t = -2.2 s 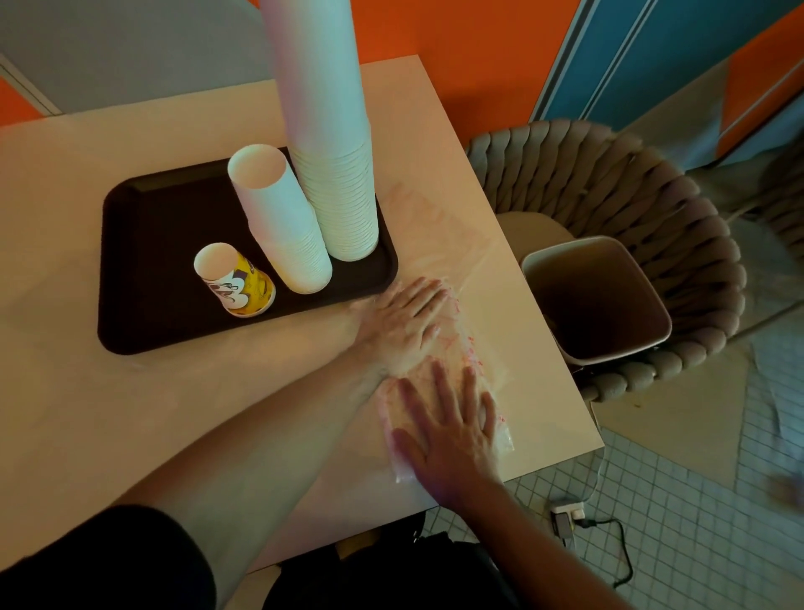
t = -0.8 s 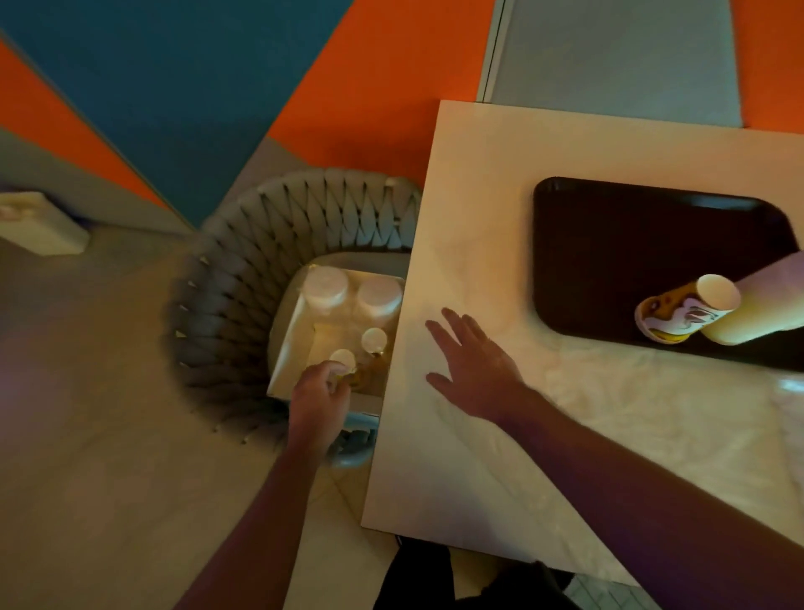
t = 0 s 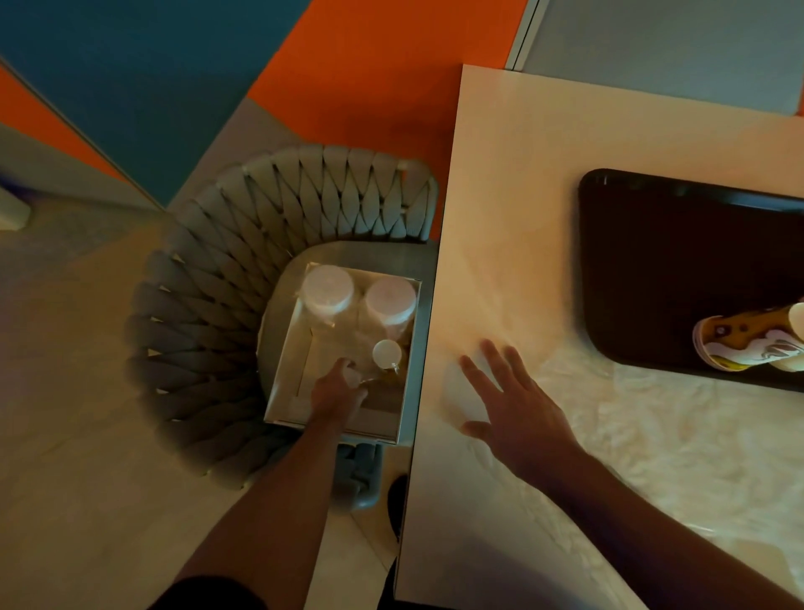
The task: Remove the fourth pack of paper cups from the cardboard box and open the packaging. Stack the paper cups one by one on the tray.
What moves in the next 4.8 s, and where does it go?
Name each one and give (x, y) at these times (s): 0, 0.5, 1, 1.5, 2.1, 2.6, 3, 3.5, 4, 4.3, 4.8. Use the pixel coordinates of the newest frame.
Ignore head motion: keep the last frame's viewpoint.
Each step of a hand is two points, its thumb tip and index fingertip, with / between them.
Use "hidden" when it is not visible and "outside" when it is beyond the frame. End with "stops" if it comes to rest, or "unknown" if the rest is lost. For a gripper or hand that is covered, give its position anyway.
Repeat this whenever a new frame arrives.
stack of yellow printed paper cups: (353, 377) (327, 381) (443, 403) (758, 497) outside outside outside outside outside stops
clear plastic cup sleeve: (353, 377) (329, 376) (454, 390) (770, 476) outside outside outside outside outside outside outside
left hand: (364, 391)/(357, 368) (325, 378)/(308, 365) (429, 474)/(405, 398) (768, 570)/(727, 411) outside outside outside outside outside outside outside
right hand: (461, 422)/(464, 347) (461, 421)/(465, 347) (493, 403)/(469, 370) (765, 547)/(763, 487) outside outside outside outside outside outside outside

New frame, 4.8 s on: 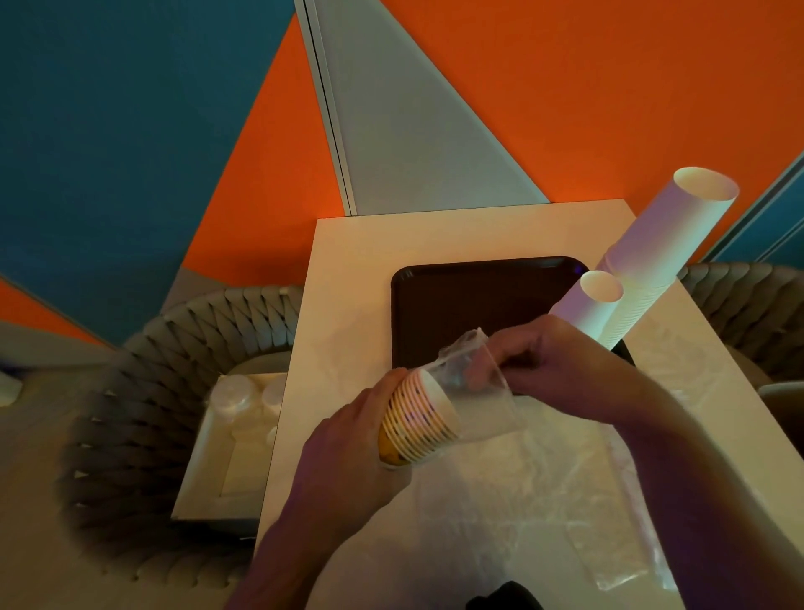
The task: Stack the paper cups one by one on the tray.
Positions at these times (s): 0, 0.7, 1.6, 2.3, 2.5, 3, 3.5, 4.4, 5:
stack of yellow printed paper cups: (416, 419) (417, 419) (390, 410) (385, 409) (382, 411) (380, 417) (378, 422) (413, 434) (485, 438)
clear plastic cup sleeve: (467, 390) (465, 383) (436, 385) (426, 381) (426, 367) (431, 372) (430, 374) (464, 380) (523, 394)
yellow printed paper cup: hidden hidden (459, 375) (469, 381) (518, 356) (531, 330) (517, 338) (516, 361) (520, 348)
left hand: (423, 464)/(404, 364) (431, 464)/(413, 372) (418, 450)/(389, 361) (423, 454)/(379, 359) (410, 456)/(376, 366) (407, 462)/(373, 375) (406, 467)/(371, 376) (444, 476)/(404, 399) (507, 476)/(491, 404)
right hand: (483, 380)/(468, 377) (472, 390)/(464, 369) (481, 417)/(471, 343) (455, 418)/(463, 365) (492, 376)/(515, 324) (525, 353)/(527, 297) (515, 343)/(505, 313) (529, 356)/(504, 329) (506, 403)/(493, 397)

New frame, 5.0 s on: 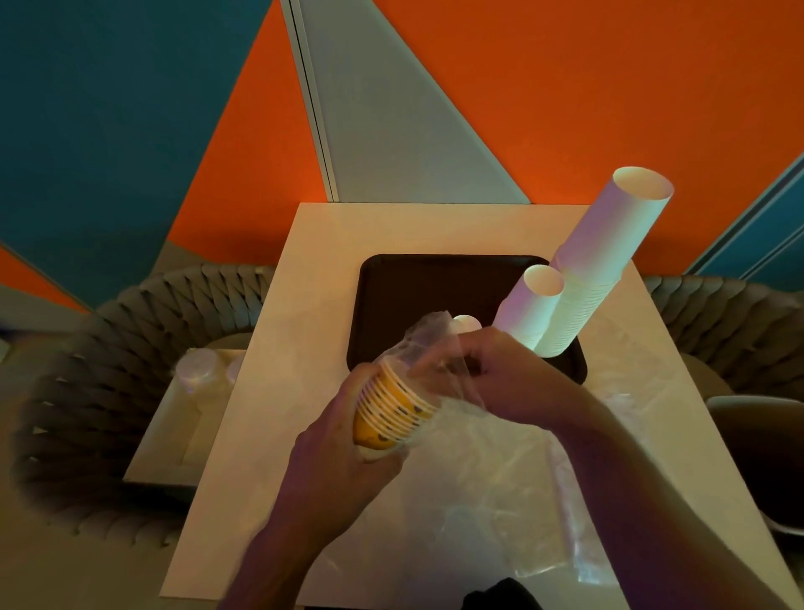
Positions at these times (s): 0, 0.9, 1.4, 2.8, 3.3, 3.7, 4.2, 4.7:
stack of yellow printed paper cups: (391, 410) (357, 406) (326, 406) (296, 394) (299, 390) (304, 382) (322, 376) (315, 380)
clear plastic cup sleeve: (433, 371) (409, 371) (366, 377) (348, 351) (356, 348) (353, 344) (369, 354) (367, 347)
yellow printed paper cup: hidden (411, 368) (388, 372) (451, 344) (449, 341) (440, 332) (421, 312) (421, 312)
left hand: (414, 451)/(392, 375) (394, 443)/(360, 366) (364, 445)/(329, 373) (330, 433)/(296, 361) (333, 431)/(289, 361) (337, 424)/(296, 348) (352, 416)/(329, 339) (347, 416)/(321, 335)
right hand: (419, 380)/(409, 373) (444, 382)/(450, 325) (389, 422)/(397, 364) (455, 348)/(459, 312) (458, 350)/(462, 305) (403, 329)/(385, 323) (339, 357)/(338, 357) (359, 348)/(376, 333)

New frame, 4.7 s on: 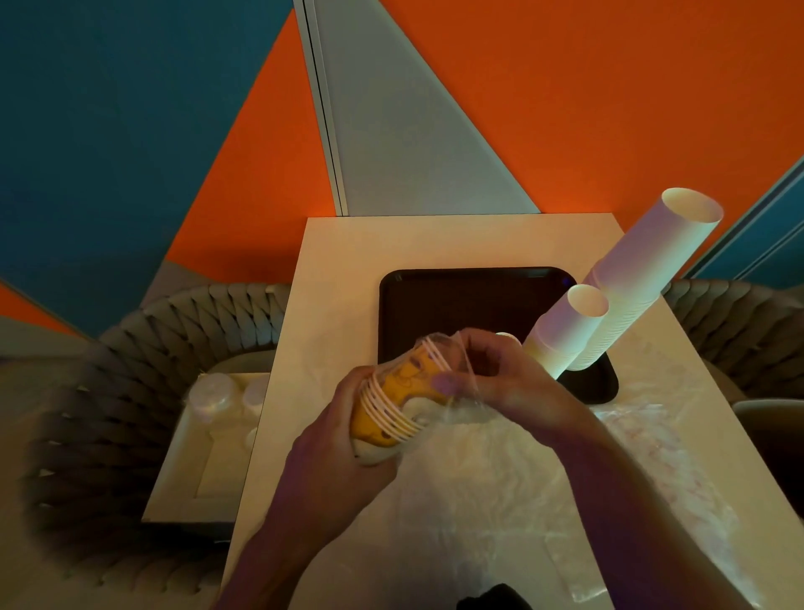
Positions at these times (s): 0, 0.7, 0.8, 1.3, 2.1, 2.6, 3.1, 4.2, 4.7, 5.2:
stack of yellow printed paper cups: (382, 421) (379, 421) (382, 421) (368, 422) (359, 426) (363, 428) (376, 426) (385, 428) (389, 431) (369, 421)
clear plastic cup sleeve: (433, 384) (414, 391) (418, 395) (414, 389) (406, 393) (409, 395) (424, 393) (429, 405) (437, 398) (420, 384)
yellow printed paper cup: (420, 376) (451, 385) (448, 388) (514, 353) (506, 336) (493, 366) (501, 358) stops
yellow printed paper cup: hidden hidden hidden hidden hidden hidden hidden hidden (410, 396) (425, 378)
left hand: (413, 455)/(389, 375) (416, 455)/(385, 382) (417, 457)/(388, 384) (403, 458)/(369, 390) (394, 462)/(360, 393) (398, 463)/(365, 393) (414, 469)/(363, 393) (435, 471)/(395, 381) (432, 467)/(394, 385) (411, 454)/(363, 371)
right hand: (432, 389)/(435, 366) (430, 429)/(436, 379) (424, 429)/(431, 381) (485, 359)/(519, 322) (488, 340)/(520, 312) (486, 372)/(507, 341) (501, 402)/(507, 341) (398, 435)/(393, 418) (407, 422)/(417, 407) (454, 406)/(449, 348)

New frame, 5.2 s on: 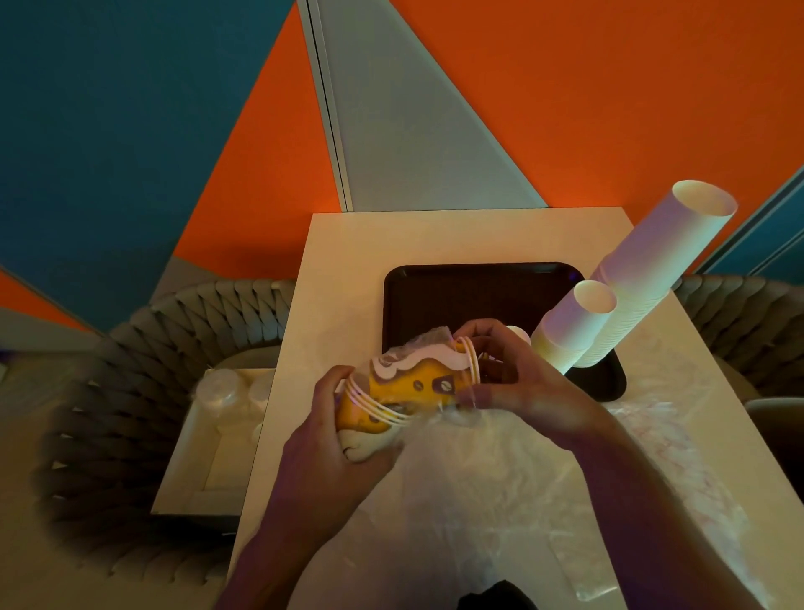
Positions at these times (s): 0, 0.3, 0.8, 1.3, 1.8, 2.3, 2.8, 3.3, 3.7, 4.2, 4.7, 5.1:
stack of yellow printed paper cups: (369, 419) (378, 422) (367, 418) (365, 424) (362, 428) (368, 426) (379, 428) (383, 433) (387, 435) (362, 429) (372, 434) (366, 428)
clear plastic cup sleeve: (421, 381) (416, 388) (419, 380) (416, 384) (413, 389) (421, 389) (435, 398) (439, 409) (440, 412) (416, 395) (414, 408) (414, 386)
yellow printed paper cup: (425, 376) (438, 382) (498, 353) (526, 330) (506, 354) (504, 357) (513, 350) stops
yellow printed paper cup: hidden hidden hidden hidden hidden hidden hidden hidden hidden (418, 395) (433, 397) (482, 360)
left hand: (411, 452)/(364, 368) (415, 454)/(369, 372) (404, 454)/(356, 373) (402, 457)/(355, 379) (399, 464)/(352, 382) (406, 466)/(353, 393) (426, 474)/(370, 389) (437, 478)/(390, 397) (434, 483)/(394, 396) (405, 457)/(357, 388) (411, 466)/(364, 395) (409, 462)/(355, 390)
right hand: (456, 404)/(451, 345) (434, 431)/(437, 371) (472, 374)/(495, 325) (506, 351)/(535, 295) (499, 357)/(518, 320) (512, 363)/(521, 321) (446, 388)/(438, 391) (398, 439)/(406, 433) (399, 452)/(418, 441) (453, 414)/(452, 359) (419, 443)/(410, 363) (454, 391)/(478, 334)

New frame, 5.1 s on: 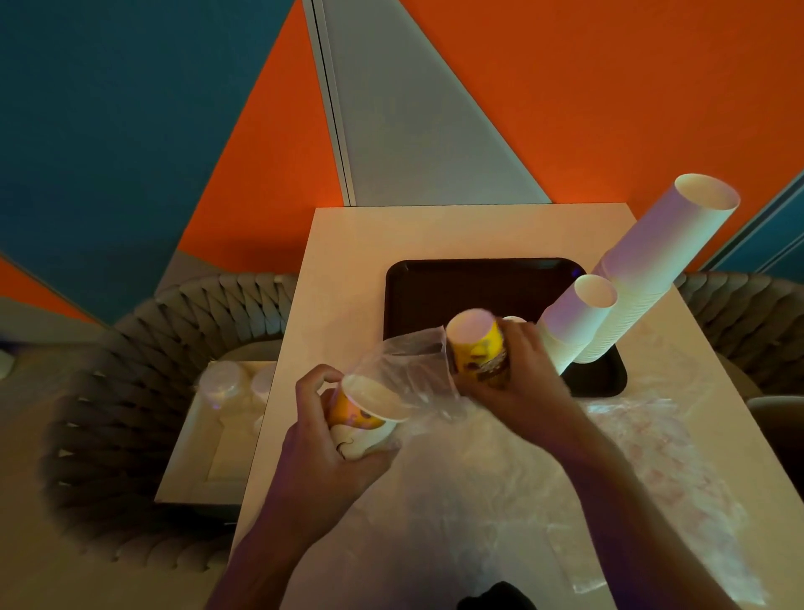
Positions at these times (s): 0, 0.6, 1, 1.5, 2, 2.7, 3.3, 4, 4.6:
stack of yellow printed paper cups: (364, 416) (360, 428) (361, 429) (371, 428) (385, 424) (424, 393) (443, 401) (518, 315) (503, 350)
clear plastic cup sleeve: (412, 376) (412, 386) (414, 385) (420, 385) (436, 400) (424, 393) (410, 411) (414, 401) (410, 398)
yellow printed paper cup: (477, 347) (518, 325) (501, 349) (509, 343) (509, 343) (509, 343) (509, 343) (509, 343) hidden
left hand: (406, 451)/(354, 379) (396, 460)/(348, 391) (398, 460)/(351, 392) (407, 455)/(378, 398) (432, 462)/(403, 383) (411, 452)/(394, 391) (397, 427)/(399, 385) (384, 423)/(393, 402) (382, 415)/(388, 396)
right hand: (453, 383)/(478, 327) (503, 344)/(532, 292) (503, 363)/(514, 325) (499, 354)/(496, 349) (415, 407)/(409, 396) (458, 394)/(448, 347) (442, 449)/(427, 377) (496, 324)/(535, 287) (499, 342)/(516, 323)

